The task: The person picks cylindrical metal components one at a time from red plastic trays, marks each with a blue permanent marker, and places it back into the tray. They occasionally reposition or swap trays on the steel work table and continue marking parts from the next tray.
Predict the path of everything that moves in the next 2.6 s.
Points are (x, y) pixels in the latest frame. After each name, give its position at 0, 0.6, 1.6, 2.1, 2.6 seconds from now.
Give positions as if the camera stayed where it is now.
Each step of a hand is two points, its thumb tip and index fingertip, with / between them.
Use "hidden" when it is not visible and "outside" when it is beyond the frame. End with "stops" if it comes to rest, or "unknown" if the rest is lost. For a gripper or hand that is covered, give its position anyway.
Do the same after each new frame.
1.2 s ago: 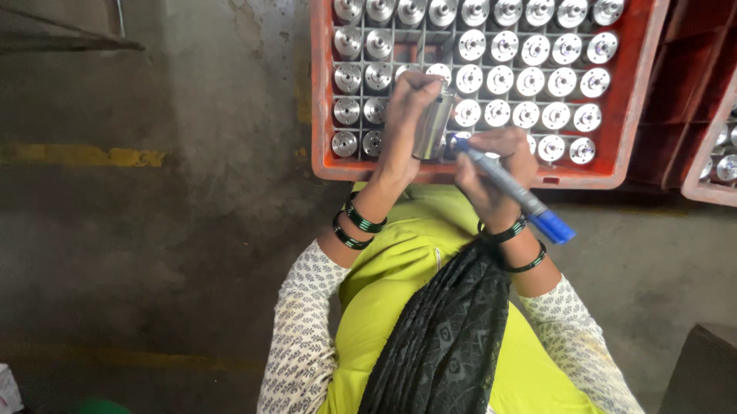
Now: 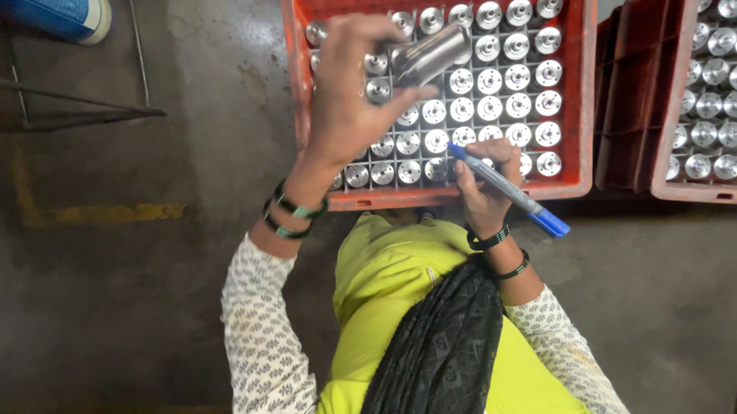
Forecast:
blue permanent marker: (509, 190) (510, 193) (490, 202) (530, 187) (522, 192)
shiny metal cylinder: (432, 55) (410, 145) (417, 156) (411, 92) hidden
left hand: (422, 99)/(400, 47) (401, 114)/(414, 117) (404, 121)/(418, 123) (419, 111)/(409, 78) (419, 96)/(456, 74)
right hand: (458, 160)/(474, 151) (454, 169)/(469, 160) (437, 179)/(449, 168) (478, 157)/(491, 150) (475, 159)/(489, 151)

